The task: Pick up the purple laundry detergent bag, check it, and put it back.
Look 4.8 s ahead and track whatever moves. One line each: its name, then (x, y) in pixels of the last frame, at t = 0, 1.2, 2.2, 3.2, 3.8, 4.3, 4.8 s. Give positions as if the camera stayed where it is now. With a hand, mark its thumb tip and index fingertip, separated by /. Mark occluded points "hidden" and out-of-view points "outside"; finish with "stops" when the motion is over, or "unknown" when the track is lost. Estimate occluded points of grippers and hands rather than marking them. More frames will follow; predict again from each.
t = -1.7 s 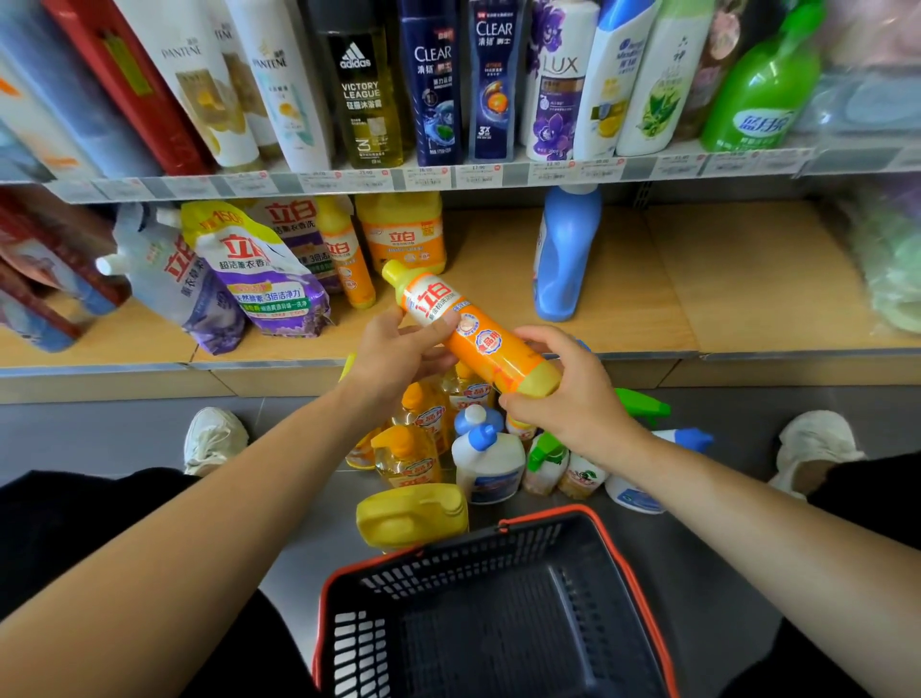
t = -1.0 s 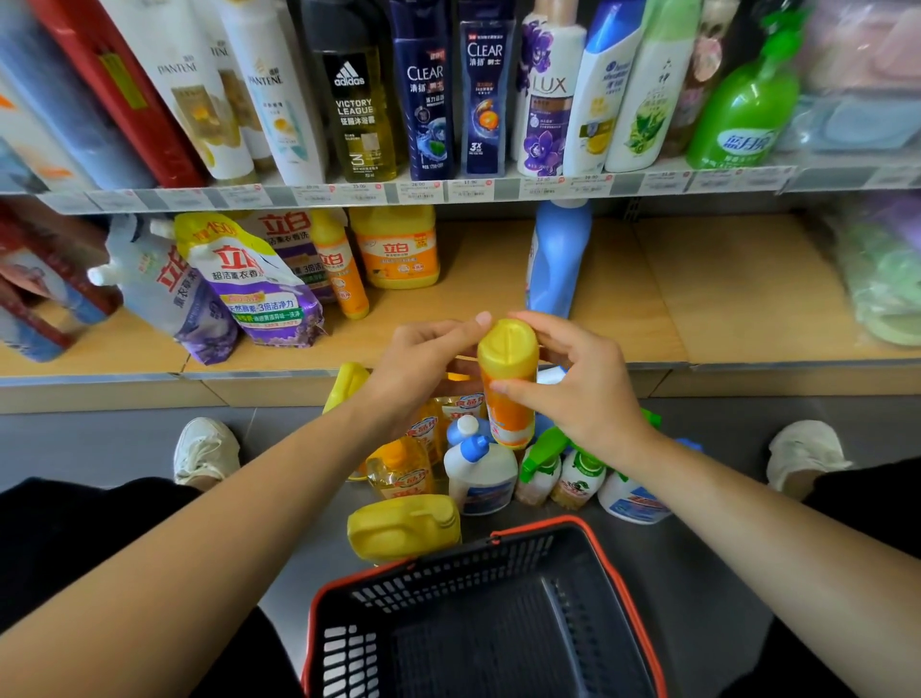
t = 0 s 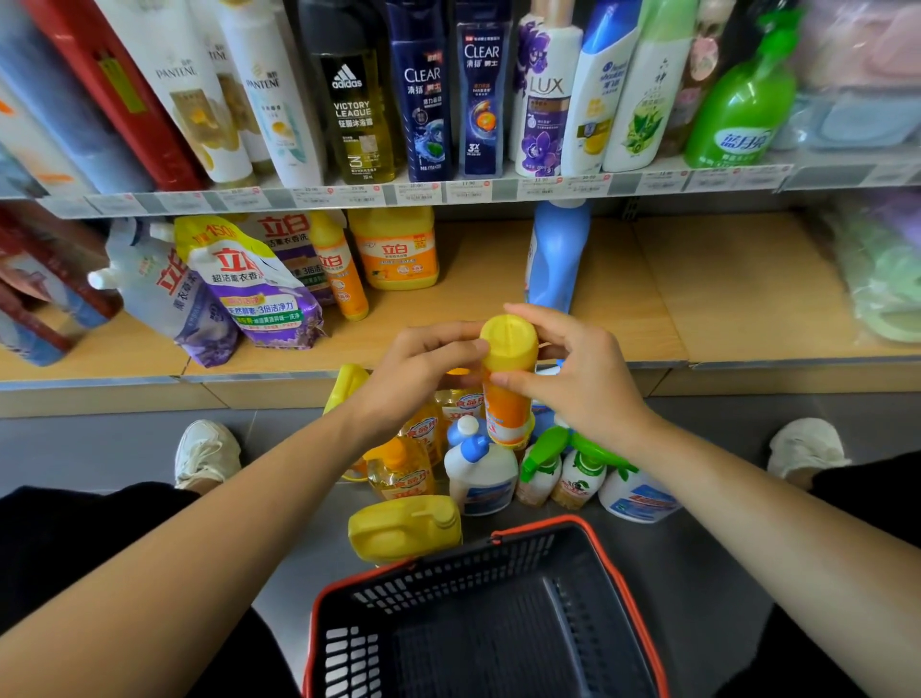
slim orange dish soap bottle with yellow cap: (508, 380) (454, 348) (506, 387) (499, 400) stops
slim orange dish soap bottle with yellow cap: (338, 265) (338, 265) (338, 265) (338, 265) (338, 265) (347, 272) (363, 307)
left hand: (482, 346)/(503, 333) (421, 341)/(404, 314) (518, 386)/(513, 366) (355, 385)/(333, 366) (358, 391)/(338, 381) (363, 400)/(339, 380) (364, 398)/(332, 372)
right hand: (492, 376)/(503, 304) (535, 369)/(536, 354) (559, 472)/(552, 422) (501, 410)/(503, 404) (354, 315)/(375, 279) (345, 320)/(359, 293) (385, 344)/(386, 329)

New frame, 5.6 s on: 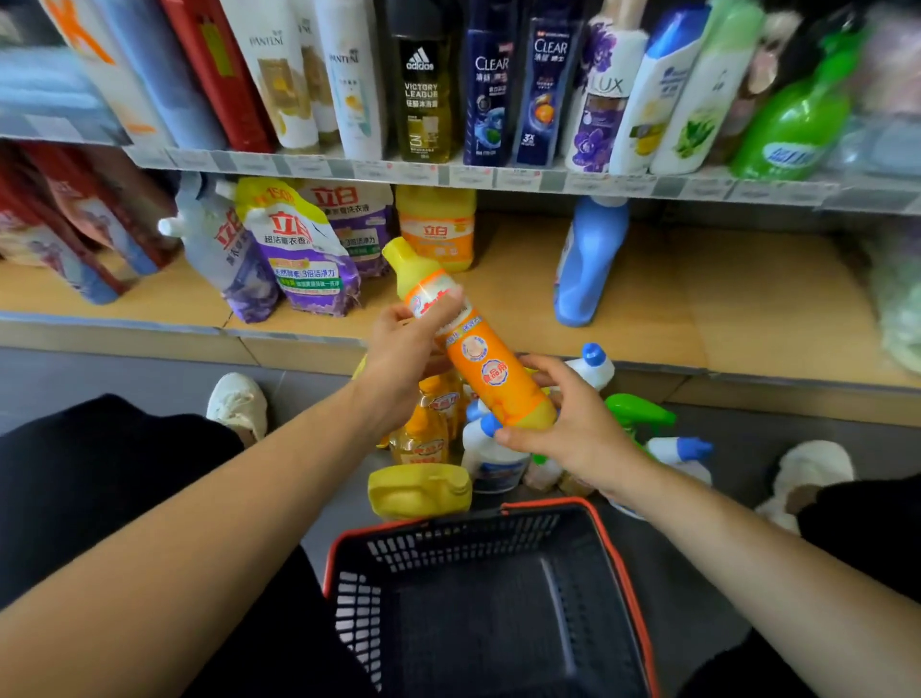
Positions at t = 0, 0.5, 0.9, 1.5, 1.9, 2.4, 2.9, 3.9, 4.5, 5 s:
slim orange dish soap bottle with yellow cap: (471, 337) (505, 311) (499, 309) (576, 351) (550, 367) (545, 367) (556, 377) (585, 328) (569, 383) (563, 400)
left hand: (460, 292)/(442, 306) (497, 313)/(487, 284) (491, 300)/(466, 288) (518, 312)/(522, 332) (543, 325)/(536, 343) (527, 326)/(532, 337) (532, 359)/(553, 346) (524, 377)/(522, 342) (543, 349)/(544, 333) (515, 308)/(537, 275)
right hand: (493, 432)/(517, 362) (523, 399)/(532, 368) (519, 404)/(545, 352) (547, 358)/(572, 307) (518, 386)/(537, 324) (514, 382)/(533, 325) (521, 379)/(535, 328) (649, 291)/(658, 278) (535, 408)/(535, 355) (540, 402)/(528, 366)

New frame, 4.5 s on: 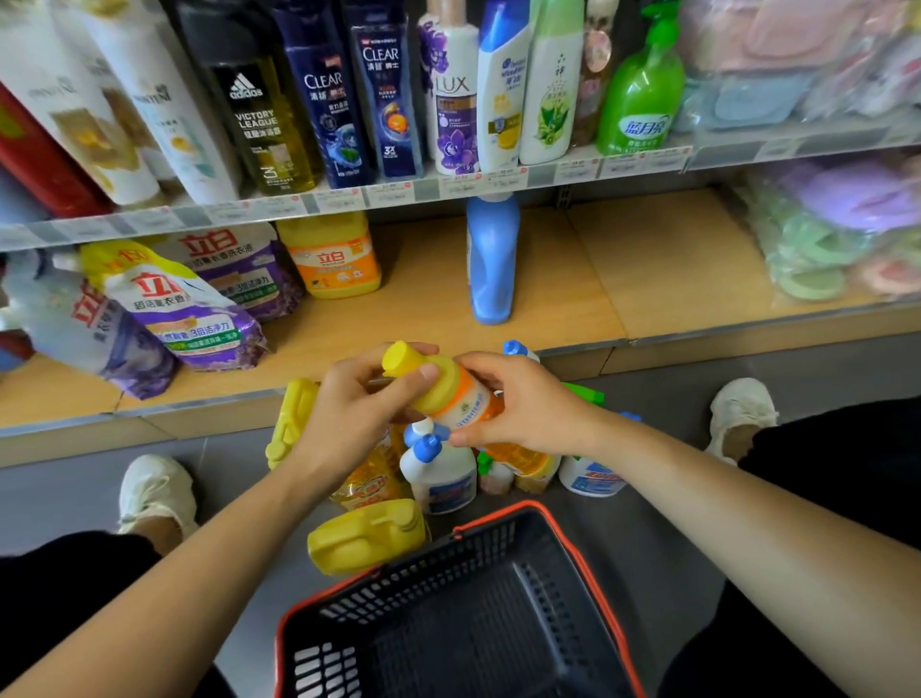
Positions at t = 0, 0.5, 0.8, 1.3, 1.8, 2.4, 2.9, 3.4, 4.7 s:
slim orange dish soap bottle with yellow cap: (468, 407) (466, 429) (461, 429) (456, 394) (456, 430) (458, 430) (460, 432) (481, 404) (463, 502)
left hand: (436, 377)/(438, 356) (392, 342)/(412, 301) (390, 342)/(404, 301) (422, 376)/(418, 346) (386, 355)/(402, 314) (383, 342)/(399, 333) (389, 356)/(405, 326) (382, 392)/(387, 329) (367, 531)/(371, 504)
right hand: (448, 435)/(440, 377) (450, 428)/(433, 391) (449, 423)/(428, 385) (436, 440)/(439, 367) (431, 442)/(418, 364) (427, 450)/(419, 375) (426, 447)/(418, 372) (451, 422)/(441, 364) (454, 515)/(452, 498)

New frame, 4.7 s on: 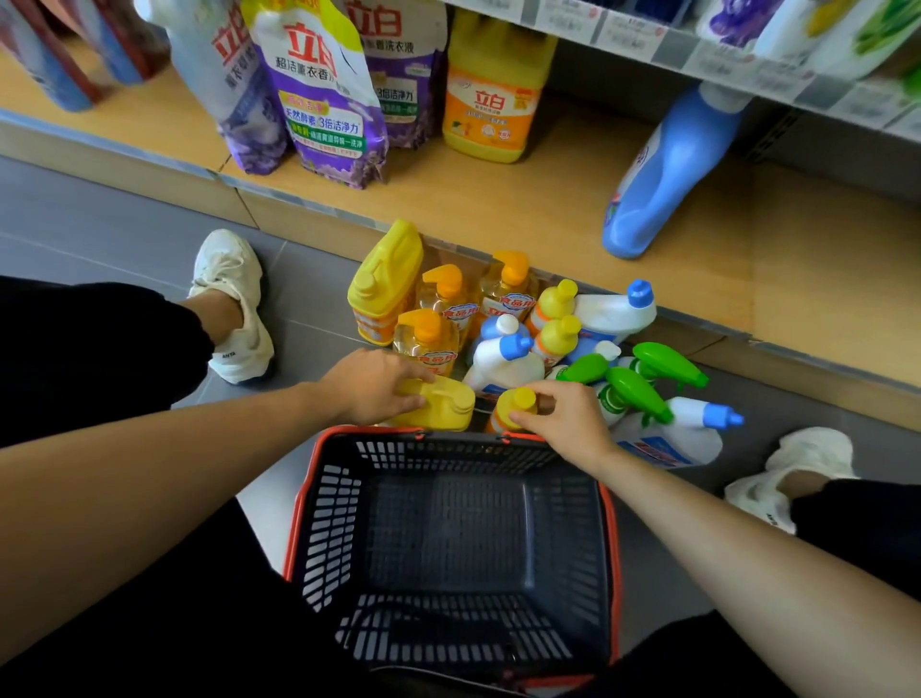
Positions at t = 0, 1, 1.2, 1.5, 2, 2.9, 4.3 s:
large yellow detergent jug with orange label: (494, 89) (494, 89) (494, 89) (494, 89) (487, 94) (481, 154) (704, 407)
left hand: (427, 395)/(435, 373) (415, 245)/(411, 232) (420, 243)/(414, 219) (423, 244)/(418, 217) (421, 245)/(417, 217) (418, 240)/(414, 216) (621, 348)/(620, 324)
right hand: (510, 420)/(514, 404) (527, 336)/(527, 313) (514, 234)/(520, 218) (493, 161)/(540, 125) (474, 153)/(516, 135) (491, 141)/(508, 119) (666, 349)/(683, 326)

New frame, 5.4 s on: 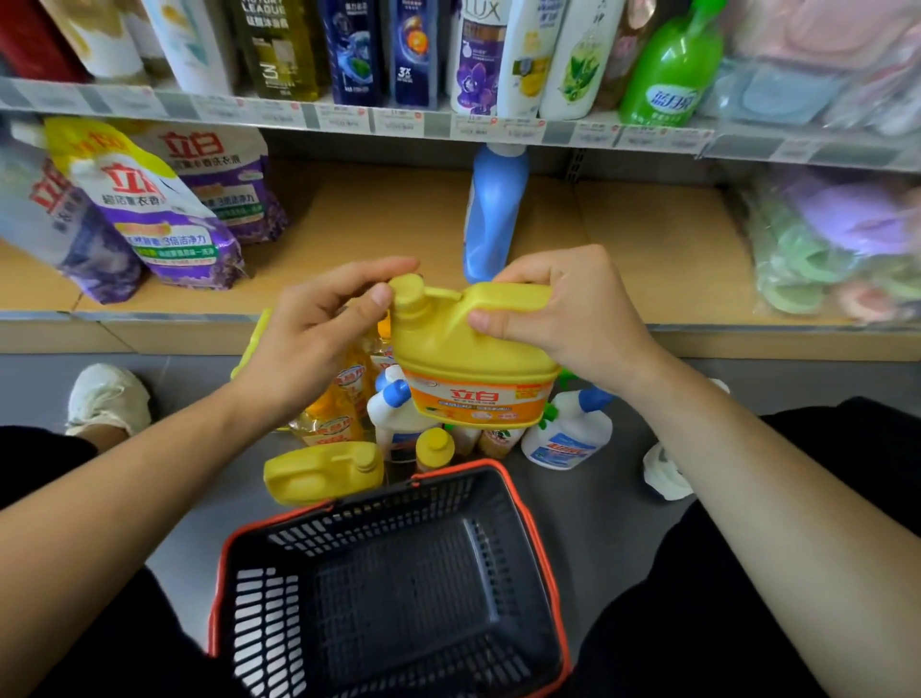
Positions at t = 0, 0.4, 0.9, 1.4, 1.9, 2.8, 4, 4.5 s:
large yellow detergent jug with orange label: (476, 353) (470, 367) (468, 368) (462, 379) (459, 360) (487, 258) (441, 328) (456, 325)
left hand: (390, 295)/(411, 263) (406, 309)/(412, 266) (402, 311)/(423, 279) (406, 316)/(437, 283) (424, 308)/(428, 269) (409, 304)/(415, 284) (448, 366)/(442, 252) (439, 326)/(454, 273)
right hand: (467, 314)/(483, 298) (469, 313)/(483, 298) (491, 315)/(498, 297) (496, 316)/(500, 288) (451, 315)/(475, 290) (598, 204)/(601, 214) (452, 392)/(452, 283) (432, 375)/(450, 286)

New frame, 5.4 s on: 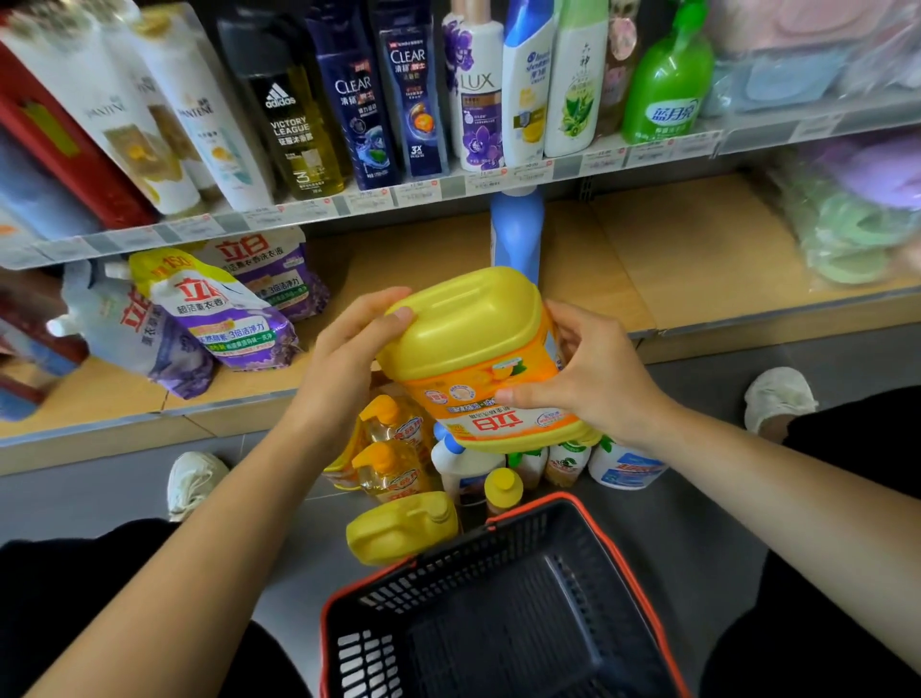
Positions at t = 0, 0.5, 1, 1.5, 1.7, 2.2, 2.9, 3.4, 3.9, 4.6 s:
large yellow detergent jug with orange label: (482, 360) (474, 371) (481, 364) (520, 335) (542, 329) (608, 379) (611, 442) (563, 349) (441, 280) (379, 268)
left hand: (406, 310)/(417, 291) (429, 334)/(430, 321) (394, 325)/(409, 303) (479, 405)/(477, 391) (497, 389)/(499, 397) (550, 397)/(535, 383) (637, 430)/(616, 422) (435, 318)/(443, 318) (428, 399)/(416, 362) (408, 400)/(396, 376)
right hand: (503, 394)/(510, 319) (498, 418)/(497, 316) (500, 403)/(505, 311) (540, 338)/(549, 296) (568, 323)/(573, 290) (679, 399)/(672, 349) (621, 481)/(619, 403) (583, 376)/(598, 331) (447, 294)/(462, 255) (393, 291)/(410, 271)

